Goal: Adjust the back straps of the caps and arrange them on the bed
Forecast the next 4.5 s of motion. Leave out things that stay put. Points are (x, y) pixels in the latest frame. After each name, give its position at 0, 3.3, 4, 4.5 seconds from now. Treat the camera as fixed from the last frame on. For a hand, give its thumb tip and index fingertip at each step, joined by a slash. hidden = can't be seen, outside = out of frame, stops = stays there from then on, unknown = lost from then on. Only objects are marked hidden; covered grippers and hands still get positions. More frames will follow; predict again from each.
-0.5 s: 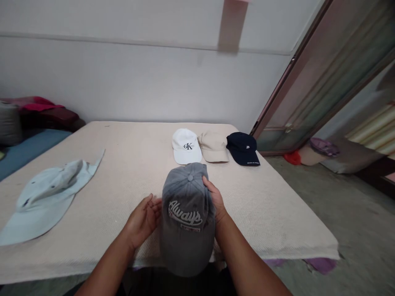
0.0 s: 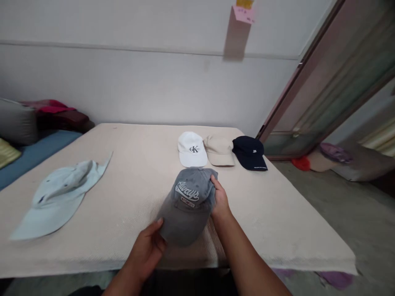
gray cap with white lettering: (188, 204) hidden (62, 192) (62, 192)
right hand: (209, 175)/(203, 173) (173, 198)/(172, 194) (199, 190)/(197, 186) (209, 184)/(207, 184)

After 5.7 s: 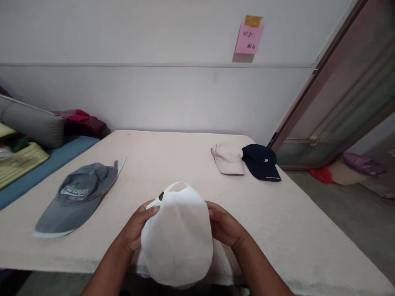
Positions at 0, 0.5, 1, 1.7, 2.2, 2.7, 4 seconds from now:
white CK cap: (178, 234) (161, 259) (197, 255) (203, 257) (204, 255) (183, 238) (195, 213)
left hand: (160, 210)/(164, 203) (152, 211)/(154, 210) (187, 218)/(187, 220) (191, 217)/(194, 219) (184, 217)/(187, 217) (154, 194)/(166, 198) (162, 200)/(171, 198)
right hand: (207, 212)/(195, 207) (184, 259)/(174, 253) (195, 211)/(194, 213) (199, 212)/(194, 209) (194, 216)/(195, 216) (199, 203)/(189, 216) (217, 189)/(210, 183)

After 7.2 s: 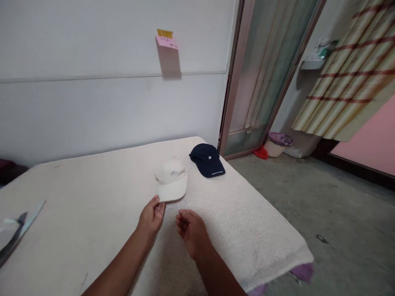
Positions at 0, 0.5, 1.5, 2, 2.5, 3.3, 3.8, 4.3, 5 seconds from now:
beige cap: (172, 179) (148, 232) outside outside outside outside outside (106, 293) (37, 225)
left hand: (157, 195)/(158, 193) (122, 293)/outside (57, 291)/(64, 289) (110, 275)/(118, 277) (114, 272)/(119, 277) (72, 279)/(79, 263) unknown
right hand: (182, 212)/(182, 212) (170, 207)/(166, 203) (137, 248)/(135, 243) (125, 248)/(122, 247) (124, 251)/(126, 260) (141, 224)/(143, 232) (114, 267)/(114, 264) unknown

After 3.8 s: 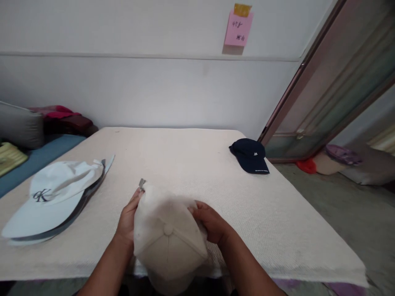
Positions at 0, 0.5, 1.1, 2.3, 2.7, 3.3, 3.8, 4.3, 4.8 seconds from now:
beige cap: (170, 238) (188, 225) (147, 166) (57, 193) stops
navy cap: (250, 155) (250, 155) (250, 155) (250, 155) (250, 155) (250, 155) (224, 174) (178, 198) (154, 224)

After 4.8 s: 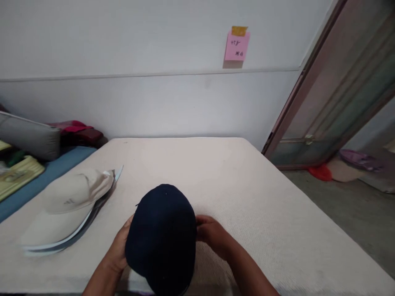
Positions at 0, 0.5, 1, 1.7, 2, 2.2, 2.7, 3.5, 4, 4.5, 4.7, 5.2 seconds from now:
navy cap: (162, 237) (155, 270) (192, 276) (193, 283) (194, 279) (192, 276) (183, 267) (189, 233) (184, 199) (73, 168) (66, 191) (60, 197)
left hand: (146, 222)/(144, 218) (164, 229)/(163, 242) (191, 241)/(194, 229) (192, 229)/(195, 225) (190, 229)/(192, 223) (186, 229)/(188, 223) (169, 221)/(167, 212) (164, 218)/(168, 217) (159, 214)/(159, 212) (46, 202)/(44, 200) (37, 225)/(35, 221) (33, 242)/(28, 236)
right hand: (193, 226)/(190, 229) (206, 250)/(185, 245) (205, 217)/(200, 215) (191, 227)/(190, 226) (198, 210)/(198, 217) (195, 216)/(193, 226) (205, 205)/(206, 210) (214, 195)/(214, 192) (215, 197)/(214, 196) (199, 201)/(199, 201) (192, 203)/(193, 204) (183, 207)/(184, 208)

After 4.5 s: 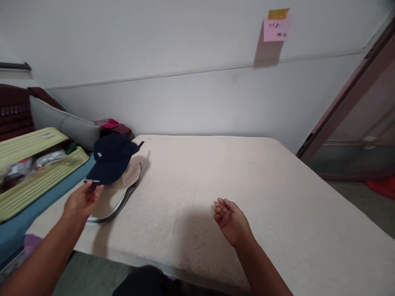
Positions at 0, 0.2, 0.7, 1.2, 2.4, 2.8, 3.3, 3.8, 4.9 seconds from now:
navy cap: (112, 158) (107, 177) (103, 181) stops
left hand: (95, 184)/(94, 182) (89, 200)/(88, 197) (86, 213)/(83, 208) unknown
right hand: (223, 200)/(222, 200) (216, 201)/(216, 201) (206, 203)/(207, 204) (206, 208)/(207, 208) (314, 249)/(265, 254) unknown

